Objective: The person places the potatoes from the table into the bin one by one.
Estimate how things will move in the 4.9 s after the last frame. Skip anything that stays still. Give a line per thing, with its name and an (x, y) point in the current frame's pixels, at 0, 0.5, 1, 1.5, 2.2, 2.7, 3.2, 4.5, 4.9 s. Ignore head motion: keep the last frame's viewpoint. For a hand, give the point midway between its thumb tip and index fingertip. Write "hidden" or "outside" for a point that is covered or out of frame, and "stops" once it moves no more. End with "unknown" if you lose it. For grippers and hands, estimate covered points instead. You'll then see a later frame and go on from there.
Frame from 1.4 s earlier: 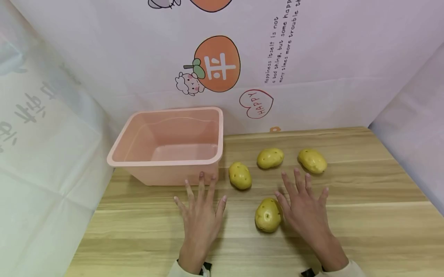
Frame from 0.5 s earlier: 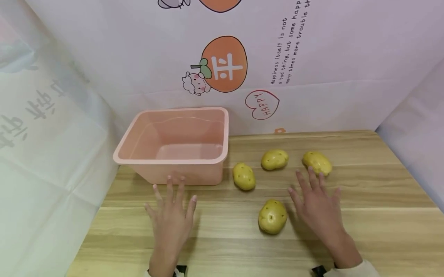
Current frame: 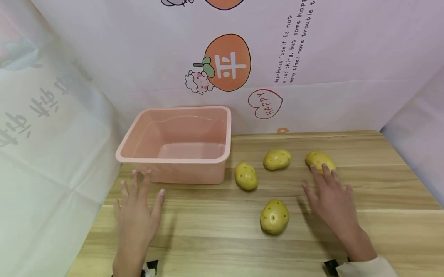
left hand: (161, 179) (141, 162) (138, 155) stops
right hand: (311, 174) (324, 171) (328, 166) (324, 159) (318, 157) (317, 159) (316, 159) (313, 157) (311, 156)

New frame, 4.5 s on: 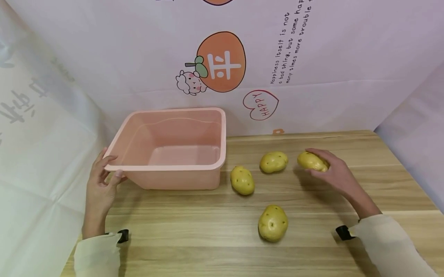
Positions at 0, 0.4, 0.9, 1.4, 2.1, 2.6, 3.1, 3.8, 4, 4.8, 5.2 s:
long yellow potato: (313, 162) (311, 161) (304, 158) (288, 154) (258, 152) (232, 144) (207, 138) (175, 126) (167, 125) (158, 122) (155, 128)
right hand: (310, 159) (308, 159) (300, 157) (284, 153) (254, 152) (229, 145) (204, 137) (170, 125) (162, 123) (151, 121) (150, 128)

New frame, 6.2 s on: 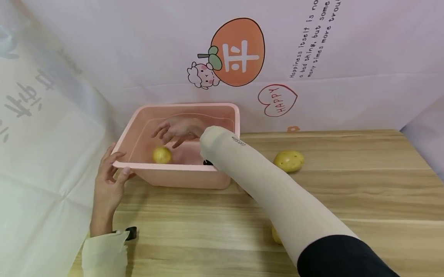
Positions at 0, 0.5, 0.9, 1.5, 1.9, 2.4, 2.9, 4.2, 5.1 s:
right hand: (161, 140) (162, 130) (159, 123) (174, 117) (199, 122) (237, 129) (274, 134) (294, 149) (291, 159)

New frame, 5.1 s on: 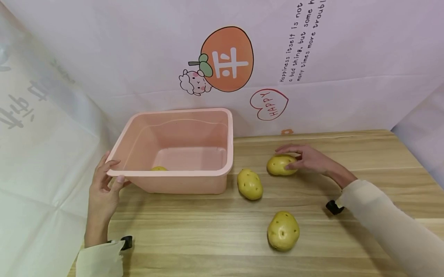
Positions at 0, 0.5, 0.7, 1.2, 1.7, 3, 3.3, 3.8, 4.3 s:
oval yellow potato: (282, 165) (281, 165) (280, 166) (281, 167) (283, 163) (282, 152) (280, 151) (272, 152) (269, 150)
right hand: (284, 161) (281, 163) (280, 165) (279, 167) (281, 163) (279, 155) (277, 154) (273, 150) (266, 144)

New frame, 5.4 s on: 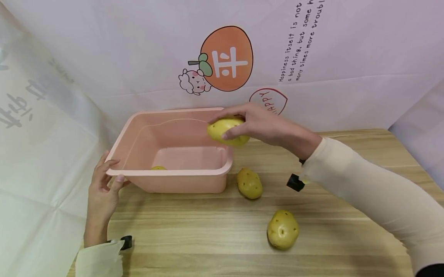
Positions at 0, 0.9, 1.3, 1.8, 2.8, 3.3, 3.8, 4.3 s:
oval yellow potato: (228, 132) (184, 124) (172, 118) (167, 120) (164, 141) (166, 143) (175, 153) (175, 153)
right hand: (222, 131) (175, 121) (162, 115) (158, 116) (158, 136) (161, 138) (159, 125) (160, 107)

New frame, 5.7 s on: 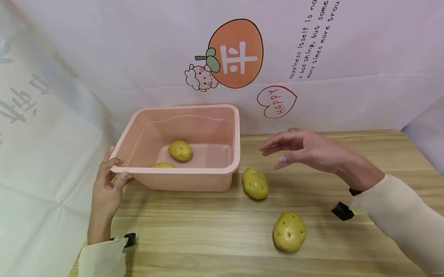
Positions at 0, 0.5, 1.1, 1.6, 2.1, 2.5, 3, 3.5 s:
right hand: (274, 155) (283, 183) (285, 205) (285, 225) (287, 233) (289, 234) (292, 237) (288, 232)

